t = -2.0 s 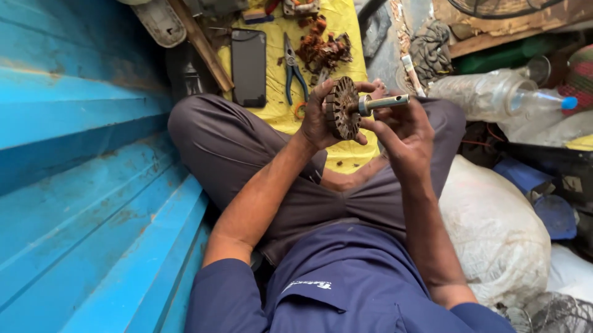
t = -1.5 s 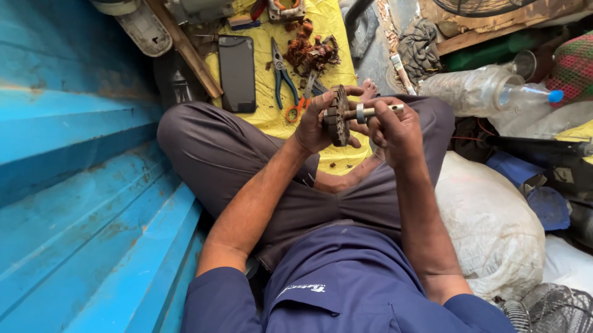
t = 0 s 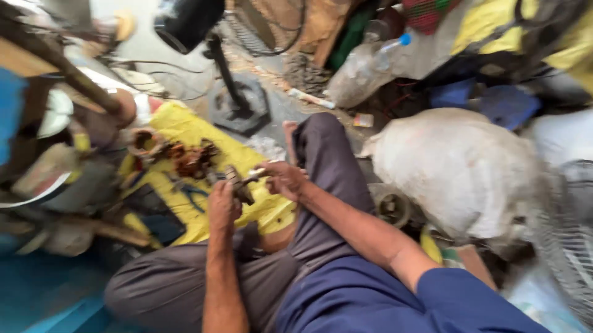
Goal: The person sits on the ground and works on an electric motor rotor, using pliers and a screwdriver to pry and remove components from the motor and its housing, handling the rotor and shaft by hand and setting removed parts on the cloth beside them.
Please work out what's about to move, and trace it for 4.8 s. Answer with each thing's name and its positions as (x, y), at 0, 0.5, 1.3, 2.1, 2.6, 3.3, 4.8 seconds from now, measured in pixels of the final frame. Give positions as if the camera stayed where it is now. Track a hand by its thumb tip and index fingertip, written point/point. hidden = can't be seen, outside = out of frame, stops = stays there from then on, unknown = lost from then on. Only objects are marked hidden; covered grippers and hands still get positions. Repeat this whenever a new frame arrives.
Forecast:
slotted motor rotor with shaft: (239, 185) (244, 184) (247, 181) (252, 181) (202, 197) (186, 197) (201, 190)
left hand: (229, 183)/(235, 186) (235, 182)/(239, 186) (244, 188)/(238, 180) (236, 184)/(242, 179) (164, 202)/(188, 173) (159, 203)/(171, 177) (164, 197)/(194, 167)
right hand: (268, 166)/(258, 167) (265, 164)/(256, 169) (263, 170)/(255, 169) (266, 168)/(259, 167) (214, 189)/(203, 168) (225, 157)/(229, 167) (238, 175)/(242, 167)

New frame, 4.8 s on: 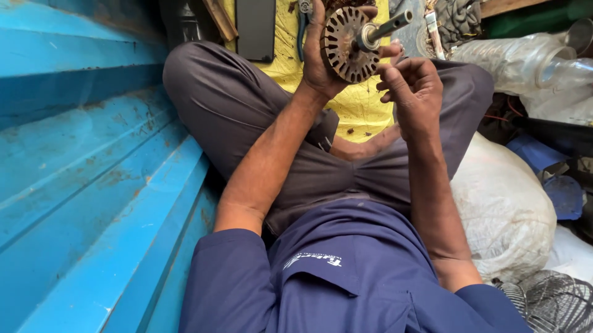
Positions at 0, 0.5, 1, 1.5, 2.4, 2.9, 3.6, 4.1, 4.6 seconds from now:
slotted motor rotor with shaft: (351, 44) (313, 13) (314, 11) (304, 19) outside (269, 12) (281, 11) stops
blue-handled long-nose pliers: (303, 20) (303, 20) (303, 20) (303, 20) (303, 20) (320, 56) (333, 88) stops
dark wire cutter with blue grips: hidden (357, 41) (357, 41) (357, 41) (357, 41) (352, 43) (344, 46) (361, 65) (478, 125)
left hand: (310, 4)/(374, 11) outside outside outside outside (221, 1)/outside outside outside (235, 1)/outside
right hand: (389, 70)/(398, 65) (390, 83)/(382, 80) (364, 86)/(366, 76) (341, 88)/(352, 83) (348, 77)/(353, 68) (327, 68)/(324, 65) (348, 56)/(357, 47) (389, 70)/(393, 70) (518, 120)/(480, 125)

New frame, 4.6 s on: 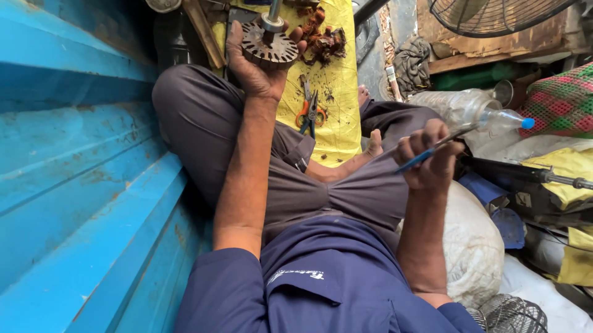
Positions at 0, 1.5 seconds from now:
blue-handled long-nose pliers: (310, 114) (306, 91)
right hand: (464, 145)/(436, 150) (301, 110)/(311, 103)

